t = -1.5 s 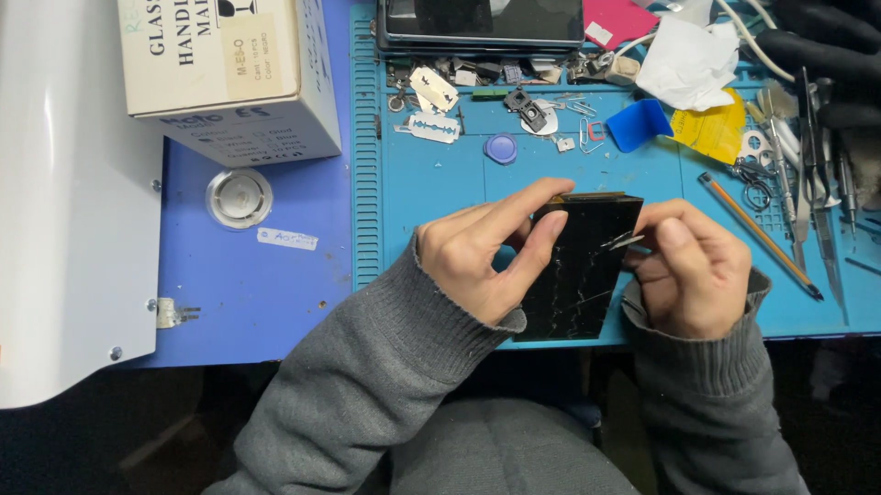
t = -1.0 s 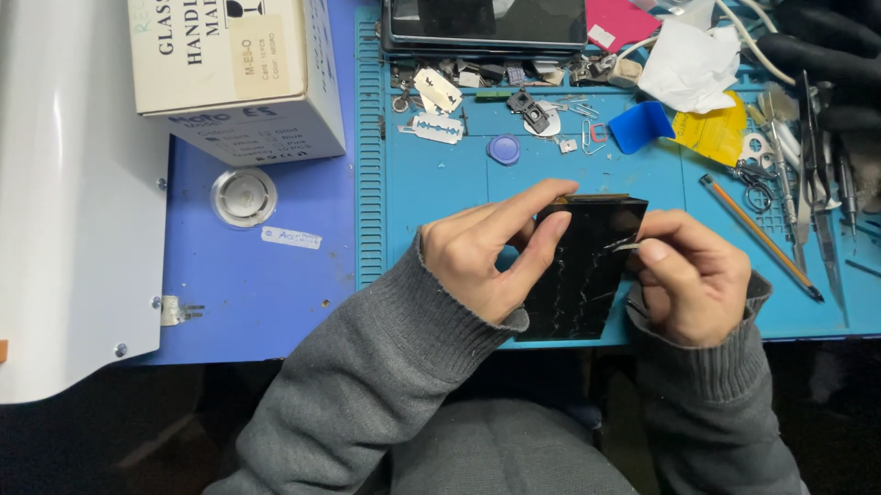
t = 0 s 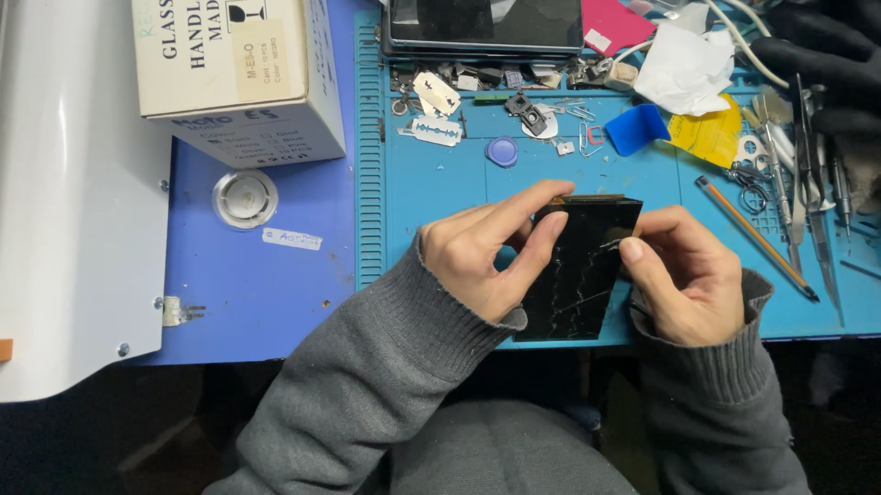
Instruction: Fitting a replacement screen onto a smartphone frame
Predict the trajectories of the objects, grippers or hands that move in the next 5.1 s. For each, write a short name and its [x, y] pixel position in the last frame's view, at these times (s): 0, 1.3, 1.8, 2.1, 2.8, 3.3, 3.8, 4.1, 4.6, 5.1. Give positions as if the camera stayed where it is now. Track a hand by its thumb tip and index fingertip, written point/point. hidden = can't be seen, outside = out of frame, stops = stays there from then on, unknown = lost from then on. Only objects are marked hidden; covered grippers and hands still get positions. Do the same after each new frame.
small crumpled strip of adhesive film: [613, 245] [612, 247] [611, 245] [616, 252] [625, 254] [628, 251] [632, 253] [625, 253] [622, 250] [609, 253]
right hand: [628, 243]/[624, 240] [625, 250]/[623, 242] [627, 241]/[624, 241] [630, 257]/[630, 247] [615, 268]/[623, 244] [614, 254]/[615, 244] [608, 253]/[601, 230] [621, 263]/[607, 238] [618, 256]/[614, 248] [626, 247]/[624, 249]

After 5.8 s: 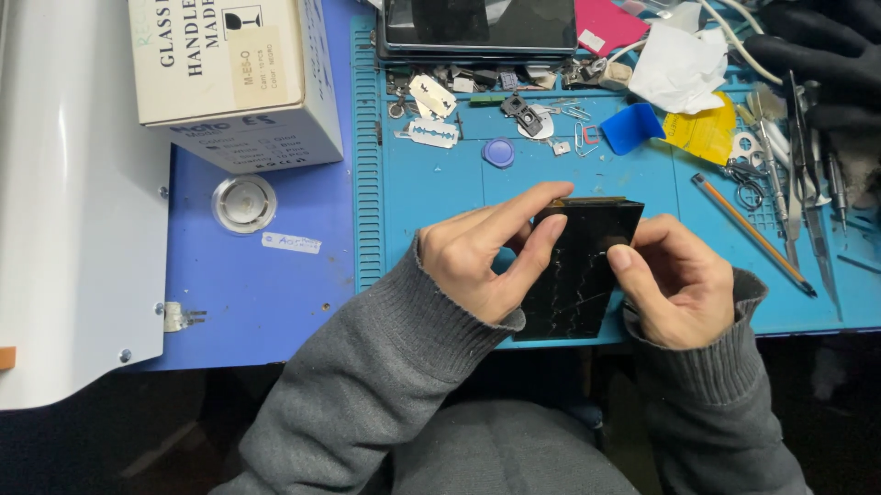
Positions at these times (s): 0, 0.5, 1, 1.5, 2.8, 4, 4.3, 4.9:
right hand: [617, 252]/[622, 258] [642, 255]/[621, 246] [626, 259]/[622, 268] [650, 240]/[623, 263] [626, 266]/[620, 269] [611, 271]/[616, 254] [605, 256]/[601, 248] [603, 250]/[592, 221]

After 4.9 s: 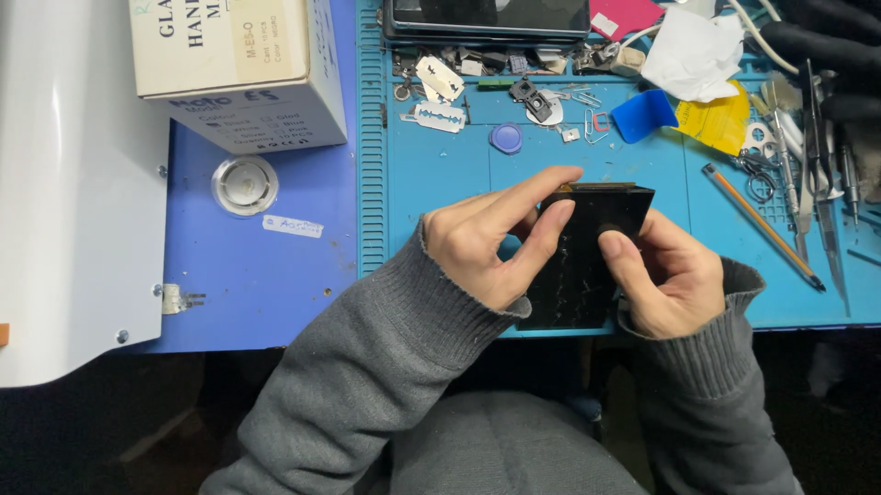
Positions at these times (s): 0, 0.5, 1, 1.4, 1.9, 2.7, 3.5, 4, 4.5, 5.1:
small crumpled strip of adhesive film: [619, 253] [615, 253] [626, 254] [632, 254] hidden hidden [602, 259] [606, 259] stops
right hand: [610, 241]/[599, 212] [633, 248]/[612, 231] [608, 266]/[601, 224] [601, 252]/[597, 213] [608, 243]/[619, 266] [611, 255]/[607, 258] [617, 257]/[607, 268] [631, 246]/[622, 260] [633, 266]/[628, 261] [630, 269]/[621, 260]

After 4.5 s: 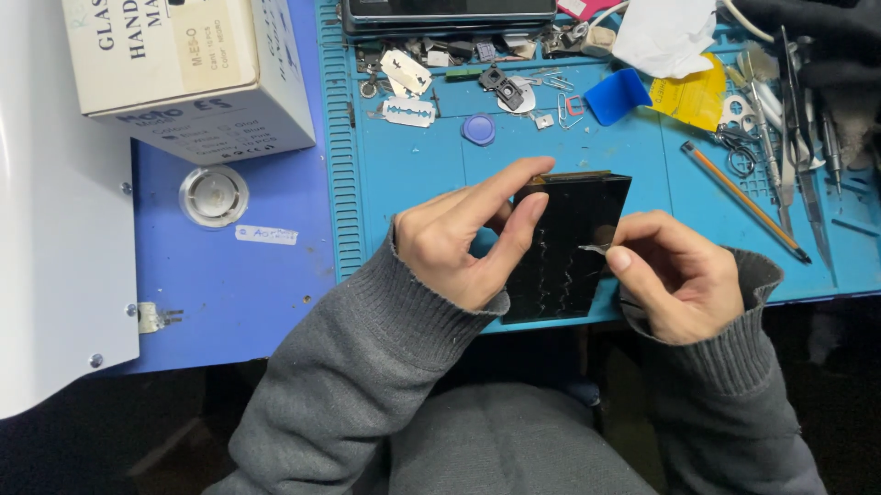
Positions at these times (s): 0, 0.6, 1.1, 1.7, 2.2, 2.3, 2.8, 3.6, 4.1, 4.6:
right hand: [615, 251]/[610, 246] [611, 254]/[603, 245] [593, 236]/[597, 249] [606, 247]/[600, 243] [590, 266]/[597, 251] [595, 264]/[595, 239] [587, 259]/[590, 247] [594, 257]/[594, 244] [583, 268]/[582, 241] [587, 259]/[589, 247]

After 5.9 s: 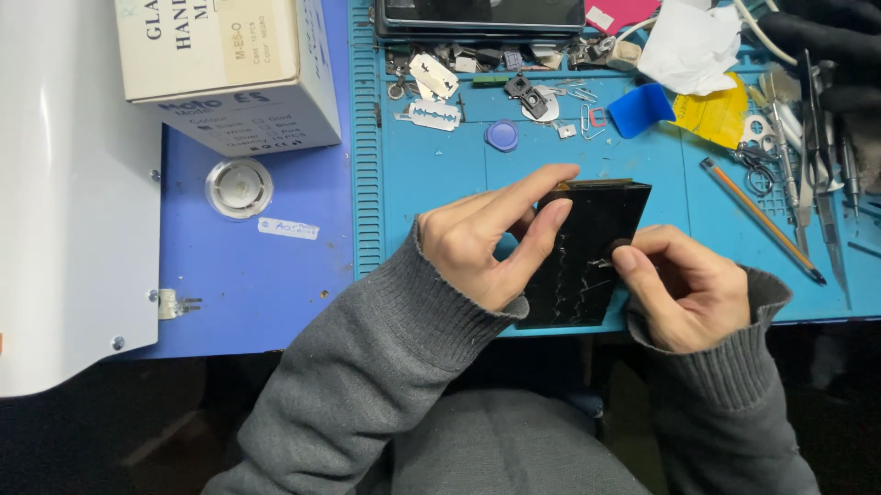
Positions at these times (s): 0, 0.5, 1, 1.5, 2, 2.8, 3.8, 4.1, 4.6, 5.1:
right hand: [624, 251]/[621, 262] [625, 274]/[618, 259] [621, 255]/[622, 261] [640, 251]/[633, 268] [629, 275]/[615, 253] [626, 249]/[622, 258] [603, 270]/[608, 266] [643, 248]/[620, 255] [597, 283]/[603, 256] [584, 274]/[594, 261]

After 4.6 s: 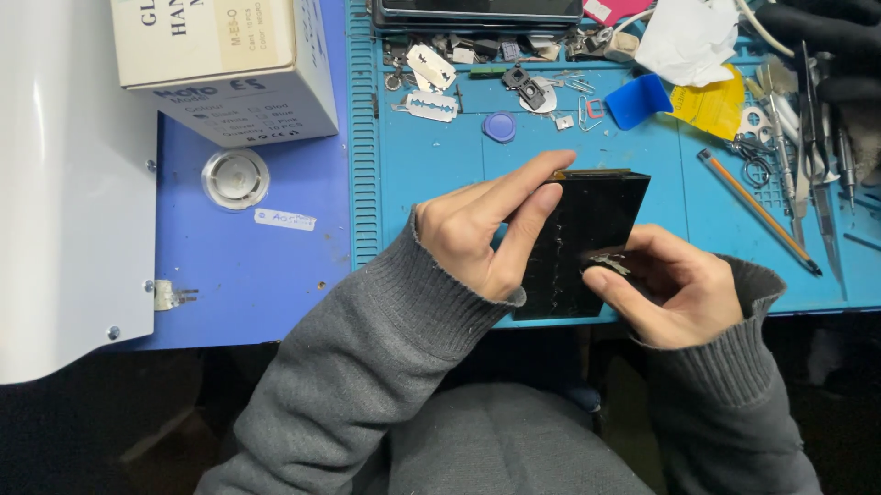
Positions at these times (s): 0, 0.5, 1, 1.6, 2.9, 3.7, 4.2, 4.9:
right hand: [593, 276]/[599, 250] [580, 267]/[590, 254] [592, 258]/[593, 267] [597, 270]/[583, 264] [596, 273]/[602, 258] [620, 267]/[621, 261] [621, 260]/[623, 262] [617, 260]/[619, 262]

